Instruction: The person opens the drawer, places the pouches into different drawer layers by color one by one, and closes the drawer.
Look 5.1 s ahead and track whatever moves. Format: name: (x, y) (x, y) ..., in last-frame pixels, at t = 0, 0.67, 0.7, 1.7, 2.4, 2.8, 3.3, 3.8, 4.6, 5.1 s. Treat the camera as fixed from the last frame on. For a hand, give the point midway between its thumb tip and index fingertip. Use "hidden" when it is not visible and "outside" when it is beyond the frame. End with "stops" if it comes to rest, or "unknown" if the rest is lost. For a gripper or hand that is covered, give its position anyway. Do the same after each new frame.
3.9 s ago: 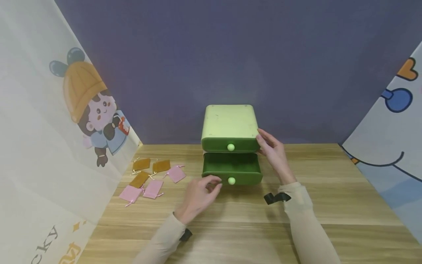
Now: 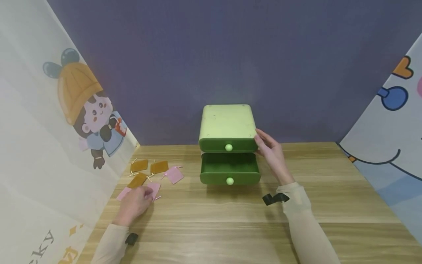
pink drawstring pouch: (153, 190) (155, 191) (155, 191) (155, 192) (161, 197) (161, 197) (161, 196) (162, 194) (167, 192) (166, 186)
left hand: (151, 197) (153, 199) (153, 199) (153, 199) (156, 195) (159, 202) (157, 199) (159, 195) (163, 192) (162, 186)

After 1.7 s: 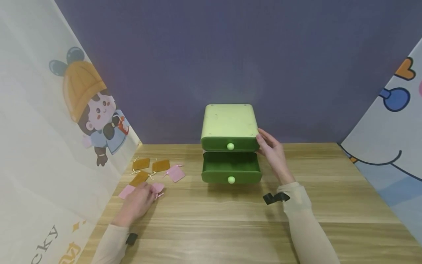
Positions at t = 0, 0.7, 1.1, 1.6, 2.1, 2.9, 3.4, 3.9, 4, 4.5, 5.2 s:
pink drawstring pouch: (158, 189) (164, 194) (163, 195) (163, 194) (165, 191) (170, 189) (169, 184) (171, 180) (172, 180) (179, 174) (183, 170)
left hand: (155, 197) (158, 193) (161, 200) (159, 197) (160, 193) (165, 190) (164, 184) (165, 180) (166, 179) (173, 176) (179, 171)

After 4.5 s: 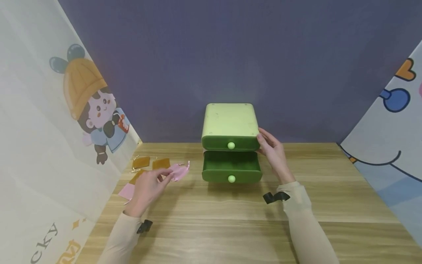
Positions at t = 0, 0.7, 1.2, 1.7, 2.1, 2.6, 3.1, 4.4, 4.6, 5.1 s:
pink drawstring pouch: (180, 173) (184, 168) (190, 167) (197, 164) (202, 162) (210, 162) (217, 163) (230, 161) (229, 166) (229, 166)
left hand: (174, 175) (179, 170) (185, 168) (191, 166) (195, 165) (204, 165) (212, 164) (224, 159) (224, 159) (214, 161)

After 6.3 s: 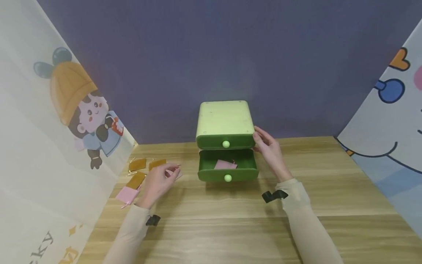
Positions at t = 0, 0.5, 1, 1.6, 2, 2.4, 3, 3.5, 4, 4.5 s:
left hand: (181, 170) (171, 174) stops

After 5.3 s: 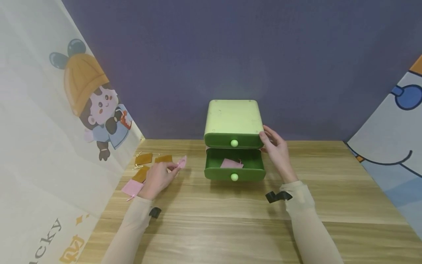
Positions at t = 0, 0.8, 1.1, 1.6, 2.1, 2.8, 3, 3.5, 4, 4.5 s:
pink drawstring pouch: (181, 164) (187, 164) (187, 161) (188, 160) (187, 158) (194, 157) (195, 157) (197, 157) (199, 156) (204, 156)
left hand: (181, 168) (183, 167) (183, 164) (182, 162) (181, 161) (188, 159) (188, 159) (190, 158) (193, 158) (197, 157)

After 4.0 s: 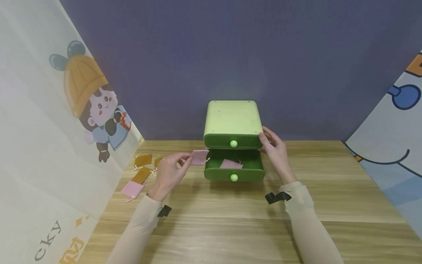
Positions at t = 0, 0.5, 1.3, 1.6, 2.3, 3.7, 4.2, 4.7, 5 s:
pink drawstring pouch: (199, 157) (204, 156) (214, 157) (218, 157) (226, 160) (231, 164) stops
left hand: (193, 159) (197, 157) (208, 159) (212, 159) (220, 161) (207, 164) (197, 170) (191, 173) (186, 176)

